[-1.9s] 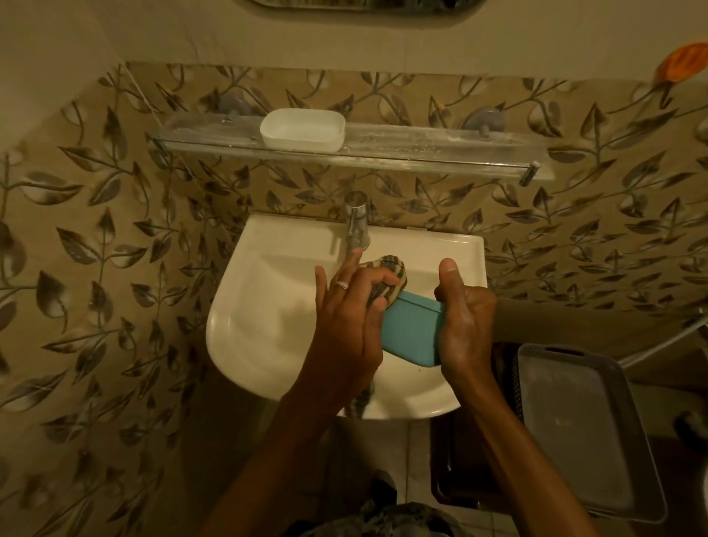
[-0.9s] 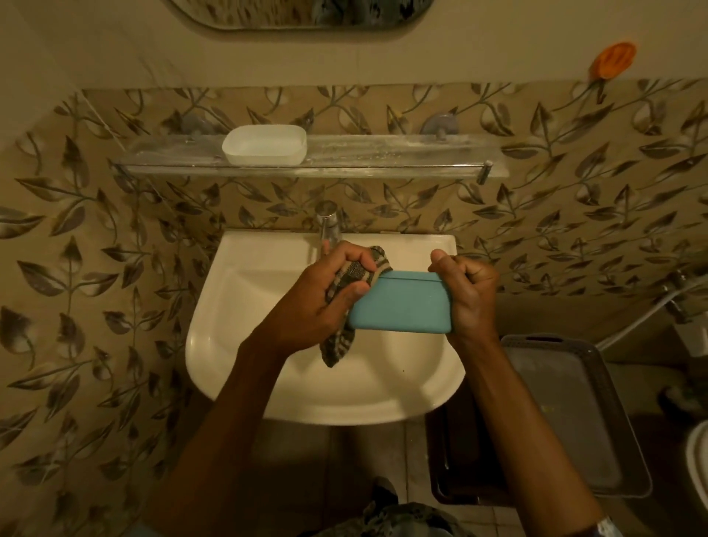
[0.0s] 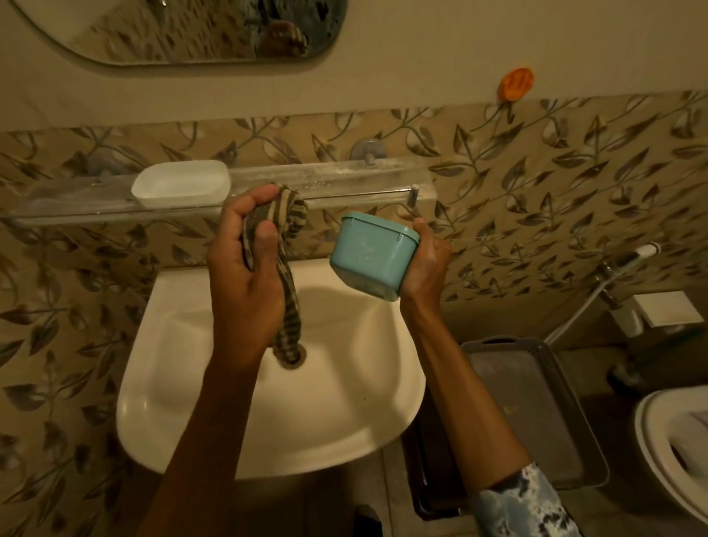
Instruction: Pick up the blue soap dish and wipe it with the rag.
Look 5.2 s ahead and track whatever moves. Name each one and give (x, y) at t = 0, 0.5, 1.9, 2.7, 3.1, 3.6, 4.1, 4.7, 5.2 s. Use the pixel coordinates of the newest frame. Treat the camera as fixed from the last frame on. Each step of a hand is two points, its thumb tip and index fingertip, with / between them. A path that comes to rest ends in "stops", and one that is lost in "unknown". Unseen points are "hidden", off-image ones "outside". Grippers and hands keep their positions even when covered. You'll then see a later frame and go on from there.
blue plastic soap dish: (374, 256) (339, 236) (390, 298) (397, 261) (391, 242) (380, 322) (384, 300) (376, 291) (359, 313)
checkered rag: (281, 249) (390, 254) (250, 315) (325, 260) (423, 307) (381, 301) (356, 270) (346, 287) (312, 357)
left hand: (263, 217)/(271, 187) (392, 261)/(398, 239) (204, 280)/(211, 255) (327, 263)/(321, 189) (393, 301)/(429, 260) (365, 308)/(395, 277) (346, 282)/(361, 240) (337, 306)/(352, 266) (318, 255)/(341, 232)
right hand: (414, 221)/(392, 251) (386, 230)/(365, 245) (445, 258)/(391, 269) (450, 230)/(393, 223) (448, 241)/(399, 240) (421, 260)/(378, 266) (426, 260)/(390, 270) (421, 253)/(384, 259) (394, 261)/(363, 277)

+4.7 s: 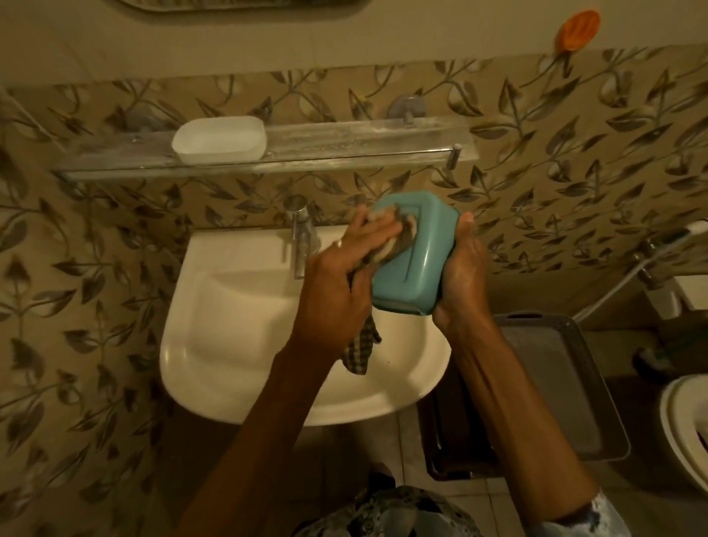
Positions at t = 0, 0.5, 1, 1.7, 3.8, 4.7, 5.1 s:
blue plastic soap dish: (413, 254) (395, 274) (405, 238) (364, 266) (345, 310) (369, 318) (376, 301)
checkered rag: (385, 246) (349, 313) (350, 397) (298, 358) (358, 338) (375, 349) (369, 300)
left hand: (375, 265)/(392, 225) (358, 213)/(382, 190) (345, 349)/(364, 333) (296, 262)/(328, 273) (367, 341)/(376, 332) (386, 315)/(396, 313) (383, 310)/(387, 289)
right hand: (462, 215)/(422, 221) (434, 223)/(401, 238) (453, 196)/(422, 201) (352, 313)/(344, 312) (373, 293)/(355, 294) (398, 297)/(374, 285) (392, 282)/(380, 269)

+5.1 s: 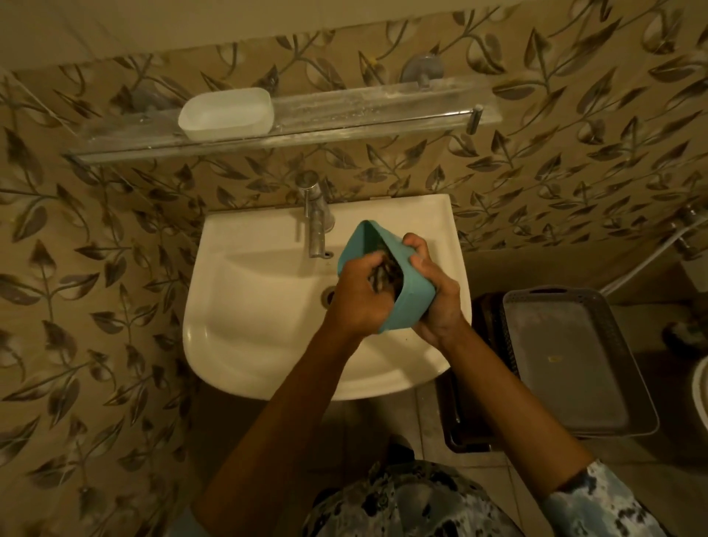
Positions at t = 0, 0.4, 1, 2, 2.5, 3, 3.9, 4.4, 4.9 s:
blue plastic soap dish: (393, 277) (396, 274) (379, 286) (379, 282) (374, 275) (365, 311) (372, 295) (365, 333) (367, 308)
checkered rag: (386, 277) (368, 278) (348, 333) (364, 330) (338, 283) (355, 344) (355, 339) (327, 319) (371, 358)
left hand: (401, 286)/(404, 265) (362, 284)/(383, 271) (368, 304)/(393, 295) (385, 361)/(395, 326) (372, 285)/(370, 268) (390, 326)/(386, 351) (358, 366)/(384, 343) (330, 294)/(358, 288) (366, 358)/(386, 346)
right hand: (410, 257)/(396, 244) (419, 265)/(380, 245) (384, 254)/(373, 218) (393, 250)/(380, 223) (369, 315)/(384, 215) (376, 295)/(350, 297) (387, 285)/(372, 248) (371, 323)/(356, 282) (383, 272)/(361, 268)

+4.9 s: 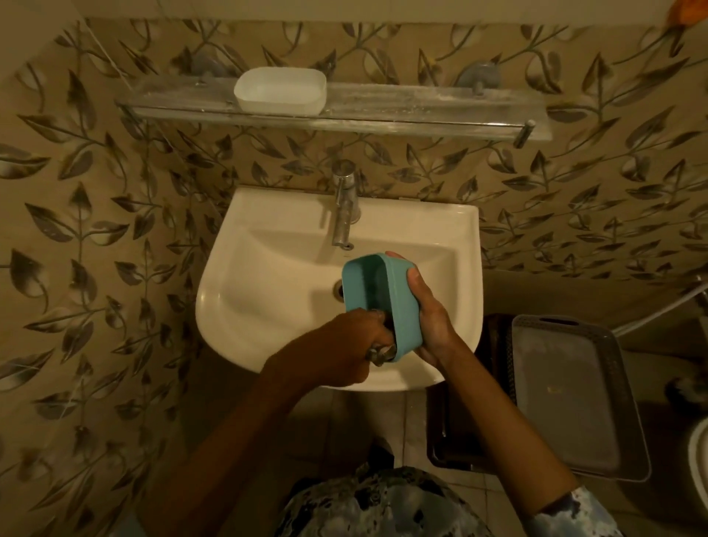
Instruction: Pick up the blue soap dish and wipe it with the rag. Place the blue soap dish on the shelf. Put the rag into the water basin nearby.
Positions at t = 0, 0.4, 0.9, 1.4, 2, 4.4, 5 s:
blue plastic soap dish: (383, 302) (393, 302) (424, 266) (419, 285) (387, 239) (370, 79) (370, 79)
checkered rag: (381, 350) (369, 282) (331, 278) (307, 188) (304, 183) (317, 202) (324, 256)
left hand: (375, 350)/(397, 342) (382, 264)/(400, 260) (324, 283)/(348, 268) (326, 203)/(318, 189) (323, 244)/(343, 240) (318, 221)/(303, 200) (316, 250)/(332, 244)
right hand: (406, 269)/(383, 263) (414, 262)/(398, 251) (457, 244)/(430, 243) (457, 262)/(434, 260) (409, 240)/(422, 225) (449, 355)/(437, 355) (375, 261)/(364, 260)

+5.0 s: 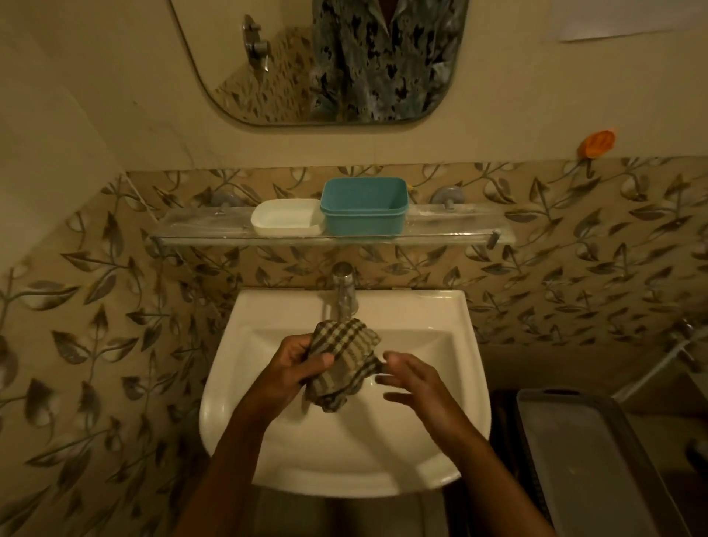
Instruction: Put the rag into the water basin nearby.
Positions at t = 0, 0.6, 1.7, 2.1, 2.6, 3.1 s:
checkered rag: (343, 361) (399, 434) (629, 477) (642, 432) (616, 462) (622, 480)
left hand: (332, 354)/(345, 345) (381, 407)/(382, 397) (580, 449)/(586, 458) (586, 402)/(600, 405) (594, 504)/(592, 501) (588, 524)/(588, 522)
right hand: (386, 358)/(374, 357) (373, 428)/(389, 370) (683, 478)/(679, 479) (687, 430)/(678, 430) (681, 522)/(675, 525) outside

